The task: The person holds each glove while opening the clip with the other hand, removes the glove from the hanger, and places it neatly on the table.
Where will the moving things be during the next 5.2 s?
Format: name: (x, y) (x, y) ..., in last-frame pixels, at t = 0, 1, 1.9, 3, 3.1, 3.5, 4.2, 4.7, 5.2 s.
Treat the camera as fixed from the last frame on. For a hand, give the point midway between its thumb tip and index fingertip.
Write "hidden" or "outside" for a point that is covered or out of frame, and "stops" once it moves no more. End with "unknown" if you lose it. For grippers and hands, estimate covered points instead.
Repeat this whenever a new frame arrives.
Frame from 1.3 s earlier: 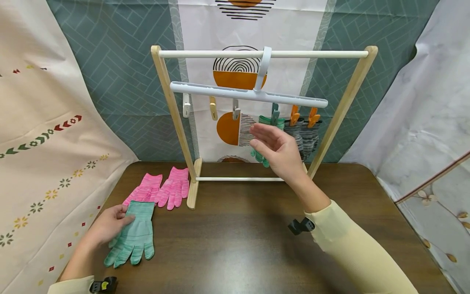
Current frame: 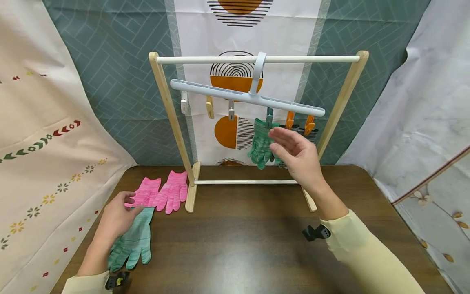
green knit glove: (262, 144) (262, 144) (262, 144) (261, 156) (262, 157) (262, 160) (264, 161) (267, 159) (267, 157)
left hand: (135, 201) (201, 163) (249, 134) (263, 140) stops
right hand: (271, 138) (281, 136) (282, 135) (273, 128) (272, 126) (269, 120) (268, 115) stops

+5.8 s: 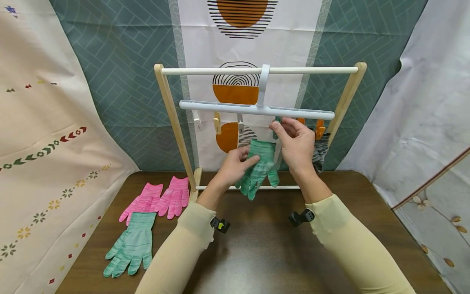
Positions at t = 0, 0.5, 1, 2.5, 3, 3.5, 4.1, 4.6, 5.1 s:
green knit glove: (260, 167) (249, 174) (240, 179) (197, 207) (183, 227) (176, 238) (175, 242) (172, 232) (172, 232)
left hand: (258, 155) (246, 162) (235, 167) (191, 193) (173, 214) (167, 225) (165, 230) (164, 220) (177, 203)
right hand: (273, 121) (274, 122) (274, 122) (280, 140) (284, 150) (287, 156) (288, 157) (294, 156) (301, 156)

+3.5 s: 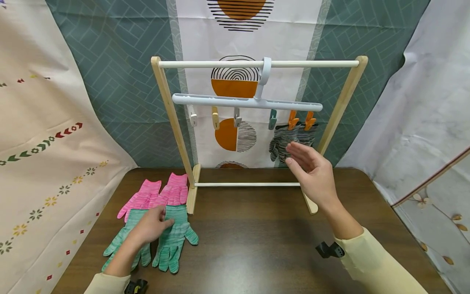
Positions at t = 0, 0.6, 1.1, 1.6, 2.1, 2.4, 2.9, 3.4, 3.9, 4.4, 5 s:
gray striped knit glove: (281, 144) (281, 144) (281, 144) (281, 144) (281, 144) (281, 144) (281, 144) (281, 144) (281, 144) (287, 148) (286, 157)
left hand: (166, 222) (164, 228) (163, 217) (176, 200) (195, 183) (208, 174) (235, 160) (254, 147) (270, 138) (278, 133) (281, 139)
right hand: (287, 152) (288, 153) (294, 152) (301, 153) (306, 154) (309, 153) (311, 149) (309, 142) (305, 136) (303, 133) (298, 129)

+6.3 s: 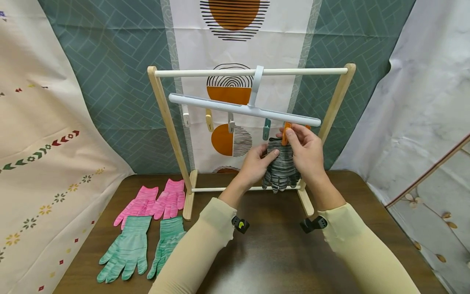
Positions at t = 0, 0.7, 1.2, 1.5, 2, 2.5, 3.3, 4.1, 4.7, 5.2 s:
gray striped knit glove: (280, 165) (279, 165) (276, 170) (274, 173) (266, 179) (257, 187) (236, 198) (218, 215) (215, 223) (215, 227)
left hand: (278, 150) (276, 151) (274, 157) (271, 162) (263, 168) (251, 175) (229, 184) (207, 203) (202, 210) (203, 208)
right hand: (285, 127) (285, 125) (285, 124) (287, 124) (289, 124) (290, 123) (292, 132) (297, 146) (296, 157) (301, 162)

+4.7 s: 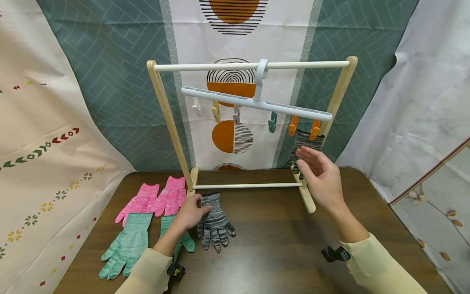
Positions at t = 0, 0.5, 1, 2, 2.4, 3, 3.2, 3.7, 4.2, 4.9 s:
gray striped knit glove: (214, 222) (214, 226) (215, 228) (209, 211) stops
gray striped knit glove: (303, 147) (303, 147) (303, 147) (303, 147) (303, 147) (303, 147) (303, 147) (303, 147) (308, 158) (308, 163)
left hand: (203, 207) (204, 206) (205, 205) (220, 187) (240, 174) (269, 157) (277, 153) (295, 142) (302, 144) (306, 151)
right hand: (298, 155) (302, 160) (310, 160) (323, 149) (327, 144) (326, 136) (325, 134) (322, 131) (319, 130) (314, 129)

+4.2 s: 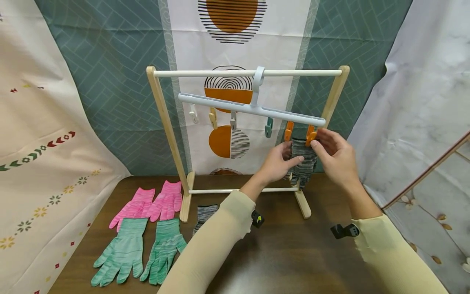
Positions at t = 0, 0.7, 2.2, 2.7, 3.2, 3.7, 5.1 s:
gray striped knit glove: (303, 162) (304, 166) (285, 180) (275, 190) (266, 201) (255, 216) (250, 228)
left hand: (297, 149) (301, 155) (282, 173) (275, 179) (264, 190) (251, 203) (240, 209)
right hand: (314, 135) (309, 134) (310, 133) (310, 134) (312, 137) (313, 147) (306, 180)

